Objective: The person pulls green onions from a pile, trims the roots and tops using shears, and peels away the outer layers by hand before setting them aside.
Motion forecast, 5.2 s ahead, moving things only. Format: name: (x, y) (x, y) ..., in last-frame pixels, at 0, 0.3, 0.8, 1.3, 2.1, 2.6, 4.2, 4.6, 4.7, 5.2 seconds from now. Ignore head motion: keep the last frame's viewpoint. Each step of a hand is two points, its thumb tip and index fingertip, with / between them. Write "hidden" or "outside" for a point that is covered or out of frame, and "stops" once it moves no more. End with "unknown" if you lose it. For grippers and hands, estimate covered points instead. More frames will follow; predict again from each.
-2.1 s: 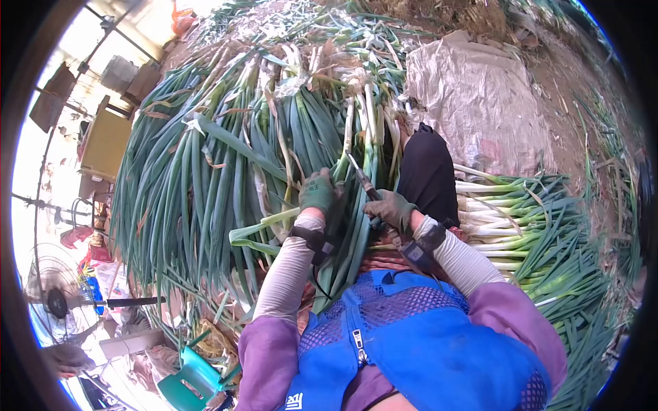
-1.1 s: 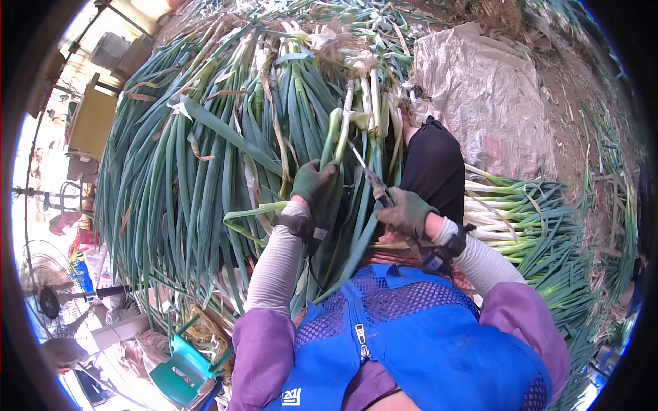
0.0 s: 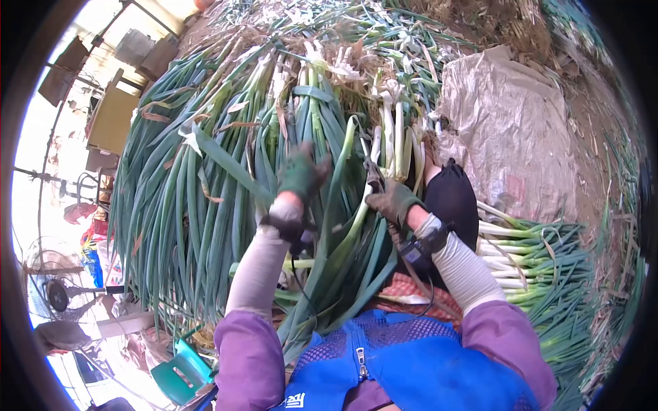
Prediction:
metal trimming tool with hose: (373, 175) (368, 167) (373, 176) (334, 176) (344, 165) (370, 224) (364, 158) (370, 162) (371, 167) (372, 204)
thick green onion: hidden (313, 115) (240, 122) (272, 192) (186, 208) (319, 209) (355, 200) stops
slender green onion: hidden hidden hidden hidden hidden hidden (301, 140) (162, 134) (78, 171) (304, 190)
left hand: (329, 160)/(311, 146) (329, 119)/(298, 103) (243, 134)/(246, 123) (277, 223)/(278, 190) (202, 265)/(183, 227) (319, 225)/(312, 216) (325, 139)/(298, 127) (167, 137)/(172, 117) (82, 163)/(83, 139) (308, 209)/(299, 197)
right hand: (371, 199)/(381, 191) (366, 190)/(378, 183) (367, 195)/(382, 191) (333, 201)/(335, 184) (342, 182)/(346, 195) (369, 250)/(373, 243) (363, 177)/(376, 175) (364, 185)/(377, 184) (365, 188)/(378, 188) (367, 227)/(367, 226)

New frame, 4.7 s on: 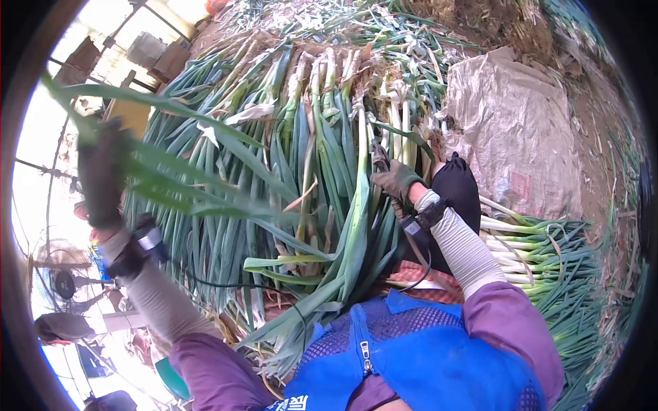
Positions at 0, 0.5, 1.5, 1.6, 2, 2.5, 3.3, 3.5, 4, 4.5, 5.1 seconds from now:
metal trimming tool with hose: (379, 159) (380, 193) (378, 180) (381, 206) (379, 172) (382, 223) (390, 164) (389, 162) (387, 158) (380, 162) (371, 187)
slender green onion: (108, 144) (318, 177) (348, 193) (352, 193) (357, 192) (353, 198) (366, 173) stops
bunch of green onions: hidden hidden hidden hidden hidden hidden (294, 118) (291, 110) (284, 111) (292, 122) (325, 158)
left hand: (111, 139)/(113, 117) (321, 194)/(312, 184) (355, 208)/(343, 189) (357, 209)/(340, 187) (362, 217)/(343, 191) (356, 204)/(351, 207) (311, 138)/(291, 124) (308, 126)/(286, 113) (301, 115)/(280, 118) (300, 129)/(290, 122) (323, 165)/(322, 168)
right hand: (374, 178)/(386, 179) (376, 214)/(376, 215) (378, 203)/(385, 202) (380, 224)/(392, 219) (377, 190)/(390, 189) (385, 246)/(399, 236) (384, 183)/(395, 179) (385, 179)/(393, 173) (384, 180)/(391, 170) (379, 181)/(389, 174) (370, 214)/(373, 203)

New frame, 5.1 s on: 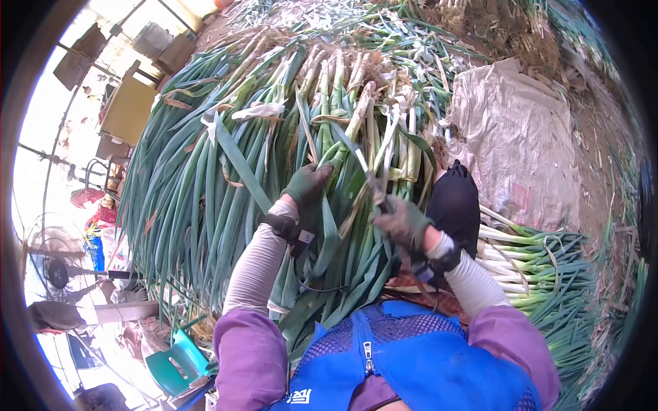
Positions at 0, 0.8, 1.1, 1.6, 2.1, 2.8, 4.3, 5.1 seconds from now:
metal trimming tool with hose: (376, 191) (372, 176) (374, 126) (374, 153) (397, 157) (394, 159) hidden (388, 244)
bunch of green onions: (331, 159) (337, 159) (336, 158) (336, 153) (292, 137) hidden (226, 222) (269, 282)
left hand: (330, 167)/(327, 170) (327, 162)/(330, 170) (328, 165)/(328, 171) (338, 147)/(327, 143) (295, 137)/(296, 136) unknown
right hand: (375, 218)/(378, 207) (367, 198)/(376, 194) (371, 148)/(369, 148) (376, 179)/(372, 176) (392, 161)/(401, 155) (363, 175)/(373, 174) (282, 165)/(324, 89) (433, 44)/(421, 48)

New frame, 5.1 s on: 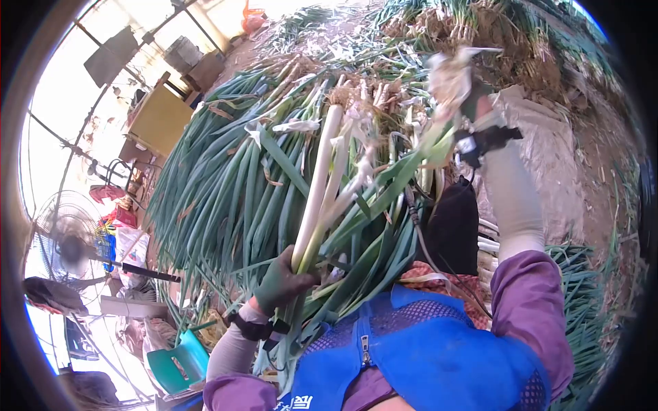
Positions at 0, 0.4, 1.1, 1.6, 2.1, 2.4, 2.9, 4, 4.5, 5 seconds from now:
bunch of green onions: (304, 257) (316, 252) (314, 261) (290, 264) (302, 250) (294, 243) (255, 247) (425, 215) (602, 189) (538, 239)
handful of onion peels: (448, 87) (367, 168) (392, 147) (463, 99) (383, 192) (402, 124) (556, 237) hidden hidden hidden
left hand: (319, 278)/(315, 254) (333, 268)/(325, 247) (319, 290)/(323, 257) (303, 292)/(308, 263) (313, 272)/(315, 247) (305, 263)/(311, 240) (269, 265)/(273, 256) (399, 235)/(398, 212) (219, 169)/(225, 152) (353, 205)/(355, 204)
right hand: (438, 75)/(429, 78) (363, 132)/(360, 123) (397, 121)/(385, 118) (433, 95)/(434, 80) (388, 168)/(369, 164) (396, 113)/(388, 102) (530, 177)/(537, 158) (411, 174)/(398, 167) (594, 191)/(602, 186) (546, 229)/(537, 231)

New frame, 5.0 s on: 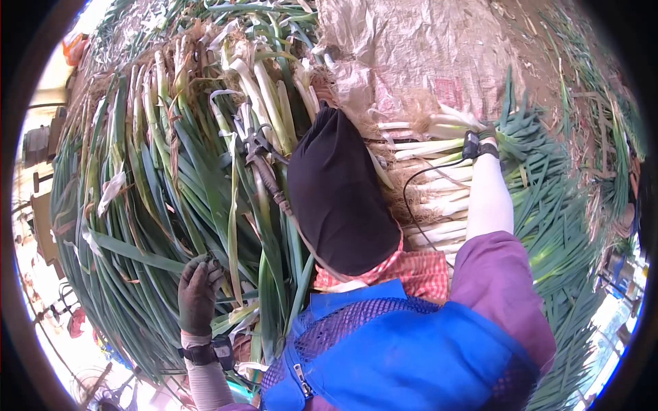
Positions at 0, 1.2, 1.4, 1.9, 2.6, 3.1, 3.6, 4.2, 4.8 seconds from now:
metal trimming tool with hose: (258, 154) (258, 154) (262, 152) hidden hidden (304, 181) (304, 181) hidden hidden
bunch of green onions: (478, 128) (426, 129) stops
bunch of green onions: hidden (208, 244) (261, 251) (255, 232) (190, 257) (204, 220) (180, 250) (180, 264) (168, 321)
left hand: (199, 266)/(204, 257) (189, 266)/(188, 255) (181, 279)/(163, 273) (259, 245)/(240, 233) (185, 258)/(190, 250) (185, 227)/(196, 219) (148, 271)/(148, 259) (168, 273)/(169, 265) (131, 317)/(128, 296)
right hand: (485, 112)/(473, 115) (244, 208)/(248, 174) (265, 194)/(265, 154) (308, 156)/(315, 146) (254, 188)/(249, 182) (224, 200)/(220, 196) (193, 235)/(192, 233) (189, 286)/(184, 280) (177, 348)/(178, 334)

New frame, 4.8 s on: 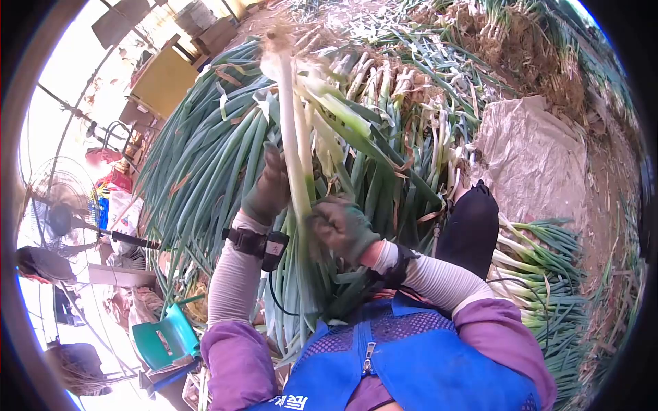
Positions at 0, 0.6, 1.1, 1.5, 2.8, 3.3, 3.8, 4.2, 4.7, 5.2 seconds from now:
bunch of green onions: (302, 206) (317, 205) (318, 240) (316, 233) (206, 181) (161, 122) (82, 120) (231, 198) (248, 224) (288, 217)
handful of onion peels and leaves: hidden (368, 144) (449, 49) (420, 58) (560, 219) (410, 6) hidden hidden hidden hidden
outer onion leaf: hidden hidden hidden hidden hidden hidden hidden (325, 60) (446, 114) hidden
left hand: (300, 165)/(309, 155) (332, 220)/(338, 196) (336, 254)/(344, 229) (330, 239)/(328, 219) (214, 188)/(210, 163) (138, 68)/(145, 72) (88, 105)/(87, 81) (246, 207)/(255, 170) (270, 247)/(279, 212) (297, 243)/(309, 213)
right hand: (309, 224)/(314, 218) (361, 128)/(350, 109) (455, 54)/(457, 48) (436, 80)/(421, 66) (557, 223)/(560, 219) (422, 2)/outside (347, 249)/(335, 242) (317, 89)/(347, 15) (453, 115)/(456, 116) (363, 226)/(336, 198)

